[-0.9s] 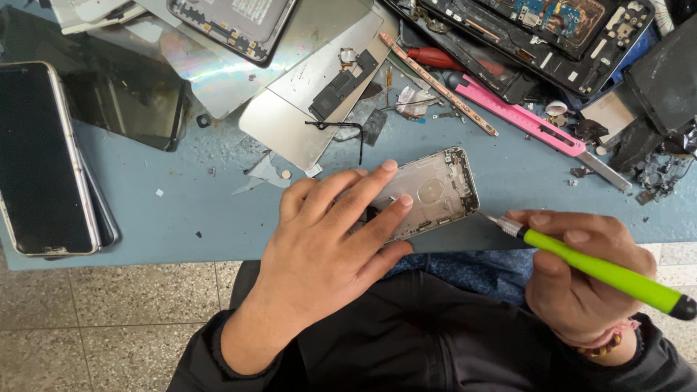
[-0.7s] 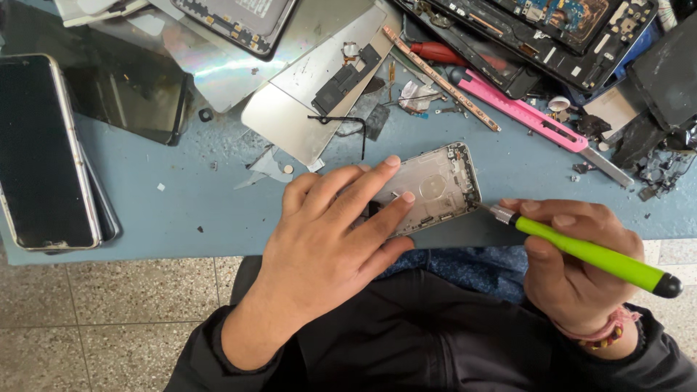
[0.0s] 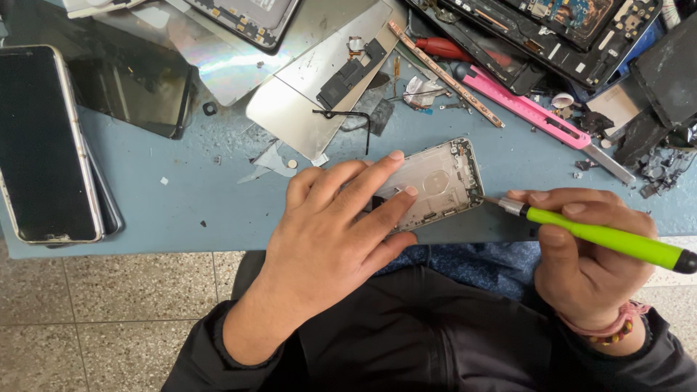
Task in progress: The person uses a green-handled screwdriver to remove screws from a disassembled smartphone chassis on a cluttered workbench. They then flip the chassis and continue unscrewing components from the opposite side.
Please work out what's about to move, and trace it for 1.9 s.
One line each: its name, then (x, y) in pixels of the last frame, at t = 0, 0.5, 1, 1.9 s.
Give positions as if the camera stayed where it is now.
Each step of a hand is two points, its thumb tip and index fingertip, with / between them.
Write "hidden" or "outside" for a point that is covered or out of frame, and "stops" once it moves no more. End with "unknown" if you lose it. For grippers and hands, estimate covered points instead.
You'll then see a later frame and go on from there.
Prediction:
green-handled screwdriver: (594, 232) (596, 207) (593, 184) (574, 246)
right hand: (551, 222)/(576, 210) (560, 204)/(579, 194) (559, 192)/(572, 171) (527, 227)/(574, 220)

